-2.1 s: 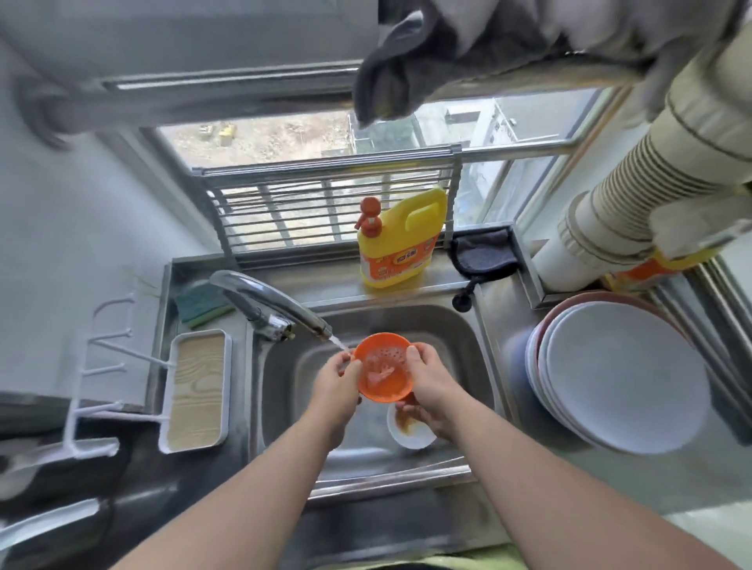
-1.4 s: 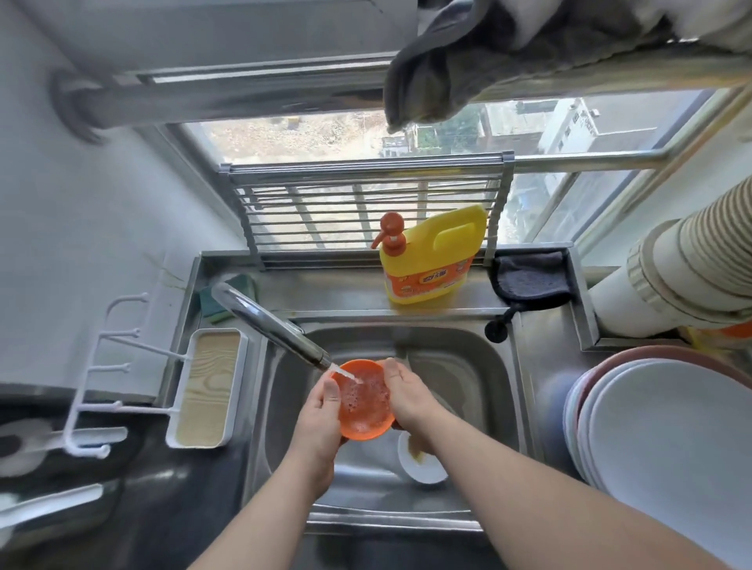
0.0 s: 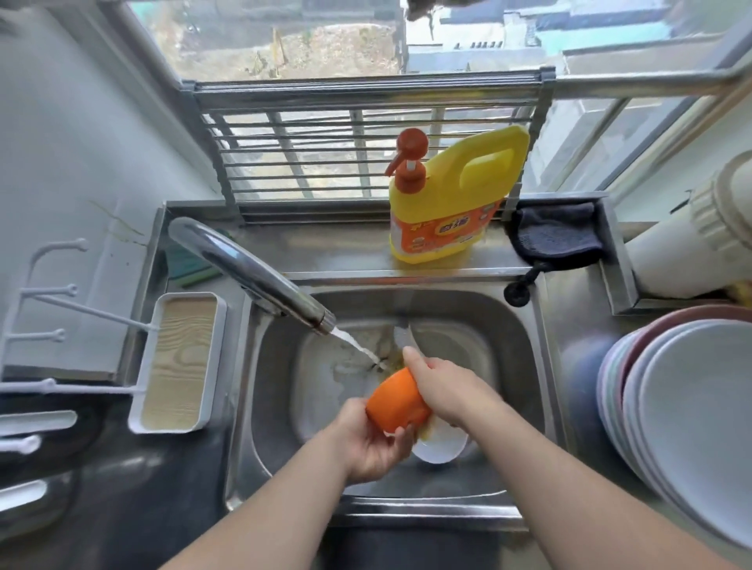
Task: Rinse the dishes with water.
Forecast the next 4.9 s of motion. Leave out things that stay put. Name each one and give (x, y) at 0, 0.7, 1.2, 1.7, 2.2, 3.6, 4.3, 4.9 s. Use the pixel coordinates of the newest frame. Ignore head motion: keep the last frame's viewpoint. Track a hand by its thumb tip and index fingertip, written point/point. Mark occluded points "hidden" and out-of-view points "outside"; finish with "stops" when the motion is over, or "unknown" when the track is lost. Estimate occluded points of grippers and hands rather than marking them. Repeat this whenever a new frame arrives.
orange bowl: (399, 400) (395, 374) (362, 355) (384, 372) (379, 375) (406, 352) (424, 366) (405, 354)
left hand: (399, 400)/(424, 424) (368, 346)/(379, 352) (341, 361)/(356, 361) (355, 351)/(374, 359) (383, 334)/(394, 365) (361, 320)/(393, 328) (372, 326)/(383, 354) (328, 348)/(335, 349)
right hand: (410, 341)/(413, 363) (428, 353)/(400, 400) (383, 337)/(372, 353) (408, 359)/(400, 357) (394, 357)/(386, 369) (447, 334)/(441, 326) (458, 335)/(458, 319) (406, 329)/(431, 304)

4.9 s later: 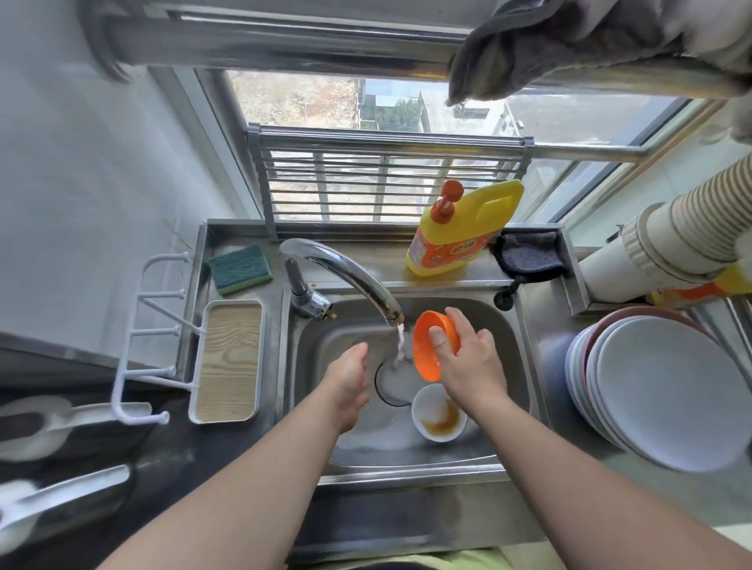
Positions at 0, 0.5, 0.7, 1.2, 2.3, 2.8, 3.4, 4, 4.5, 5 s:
orange bowl: (434, 346) (389, 357) (377, 352) (423, 349) (391, 362) (375, 364) (390, 356) (396, 346) (408, 381) (437, 360)
left hand: (367, 344)/(365, 347) (374, 341)/(379, 326) (355, 352)/(375, 323) (401, 343)/(411, 340) (382, 374)/(379, 350) (346, 359)/(382, 374) (366, 346)/(388, 351) (379, 321)/(397, 325) (392, 345)/(413, 368) (426, 390)/(424, 346)
right hand: (437, 325)/(449, 307) (398, 351)/(392, 353) (399, 326)/(385, 323) (454, 320)/(436, 330) (413, 336)/(396, 344) (399, 324)/(390, 343) (413, 320)/(402, 338) (419, 327)/(407, 337) (429, 383)/(402, 353) (481, 360)/(464, 359)

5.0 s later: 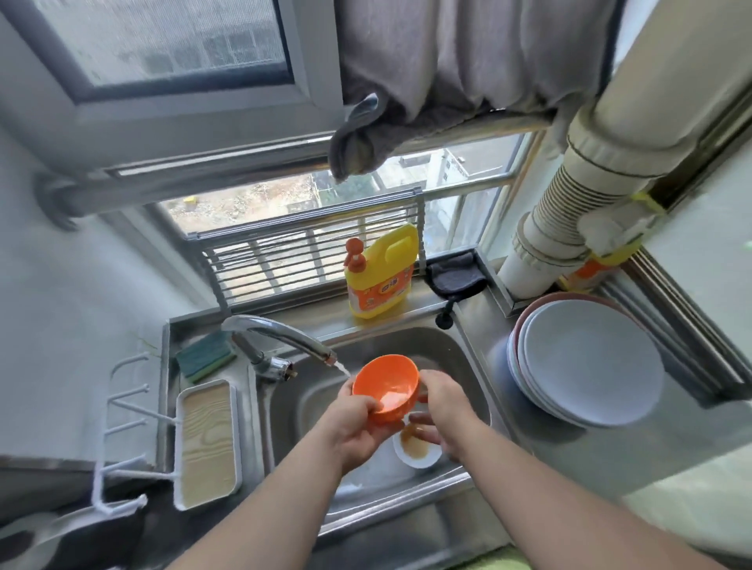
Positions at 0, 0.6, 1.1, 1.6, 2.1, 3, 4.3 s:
orange bowl: (387, 387) (410, 361) (497, 338) (580, 351) (596, 351) stops
small white bowl: (417, 443) (417, 443) (417, 443) (417, 443) (417, 443) (400, 417) (354, 402)
left hand: (379, 416)/(373, 378) (392, 363)/(411, 358) (487, 326)/(488, 328) (576, 358)/(561, 342) (422, 414)/(420, 409) (386, 427)/(392, 402) (332, 388)/(347, 383)
right hand: (418, 376)/(407, 380) (425, 390)/(412, 337) (545, 317)/(528, 313) (637, 334)/(625, 323) (443, 385)/(427, 377) (417, 404)/(398, 390) (374, 381)/(357, 394)

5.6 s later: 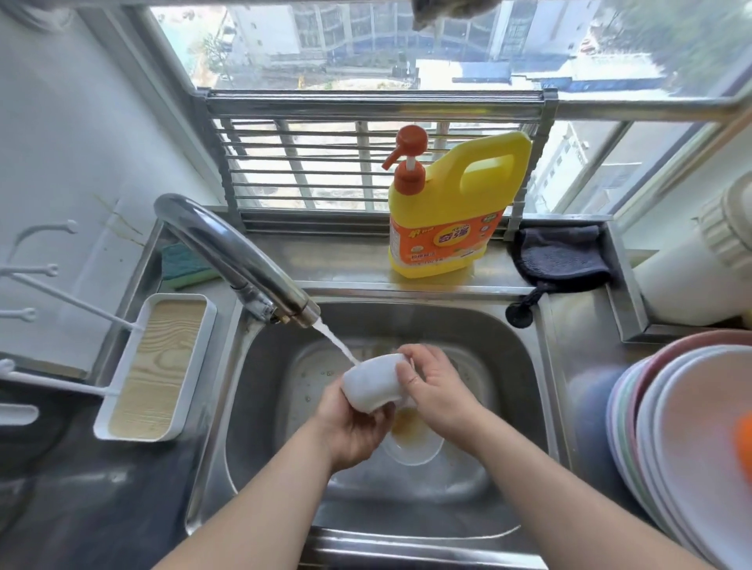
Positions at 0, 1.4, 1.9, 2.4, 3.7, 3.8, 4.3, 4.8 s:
small white bowl: (377, 382) (345, 395) (421, 381) (387, 390) (341, 348) (359, 347) (339, 359) (364, 364)
left hand: (376, 370)/(403, 379) (330, 374)/(344, 387) (373, 345)/(369, 343) (346, 380)/(359, 369) (327, 351)/(347, 343) (344, 336)/(363, 340) (311, 309)/(342, 341) (326, 311)/(357, 340)
right hand: (396, 362)/(392, 364) (353, 363)/(352, 375) (448, 340)/(434, 361) (417, 338)/(432, 405) (370, 308)/(354, 324) (402, 315)/(380, 323) (381, 321)/(361, 340) (409, 338)/(388, 338)

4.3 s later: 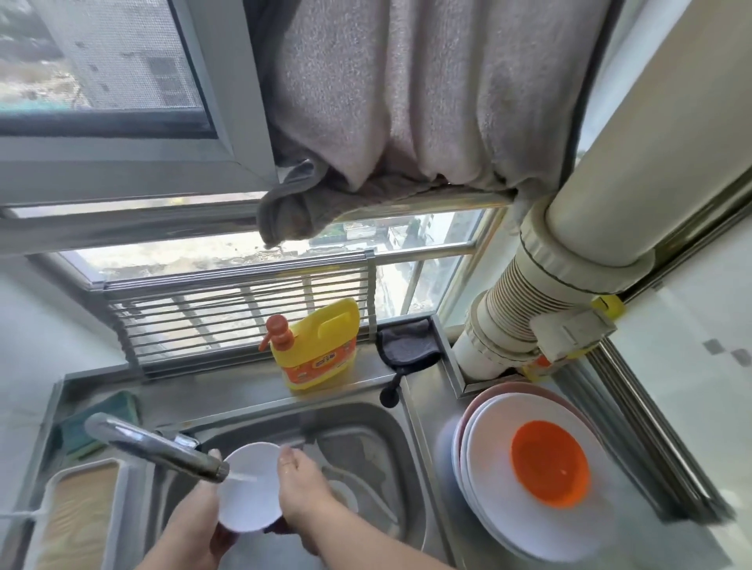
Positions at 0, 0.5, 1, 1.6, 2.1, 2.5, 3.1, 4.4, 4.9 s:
small white bowl: (251, 487) (274, 483) (229, 479) (277, 487) (259, 487) (306, 490) (291, 525) (318, 494) (340, 501)
left hand: (222, 451)/(254, 465) (236, 449)/(266, 459) (186, 479)/(223, 479) (248, 475)/(258, 462) (202, 507)/(278, 519) (273, 486)/(291, 492) (265, 500)/(289, 512) (291, 488)/(325, 470) (315, 477)/(346, 494)
right hand: (281, 444)/(268, 461) (304, 450)/(289, 453) (253, 438)/(255, 461) (300, 480)/(271, 520) (262, 442)/(262, 463) (327, 464)/(315, 481) (300, 506)/(294, 529) (319, 493)/(340, 445) (354, 469)/(346, 484)

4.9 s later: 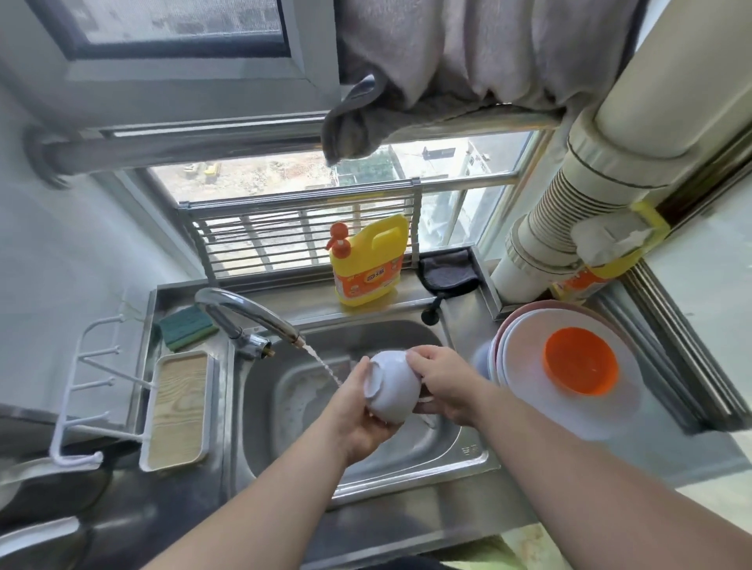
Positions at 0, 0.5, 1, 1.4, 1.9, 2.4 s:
small white bowl: (391, 385) (550, 350) (584, 361) stops
small white bowl: (377, 418) (377, 418) (377, 418) (377, 411) (356, 412) (319, 361)
left hand: (372, 360)/(397, 378) (517, 318)/(532, 338) (511, 334)/(515, 339) (353, 434)/(349, 414) (343, 409)/(348, 402) (298, 351)/(313, 339)
right hand: (406, 354)/(398, 365) (587, 327)/(574, 326) (629, 331)/(620, 321) (403, 398)/(400, 383) (365, 391)/(365, 397) (337, 345)/(325, 336)

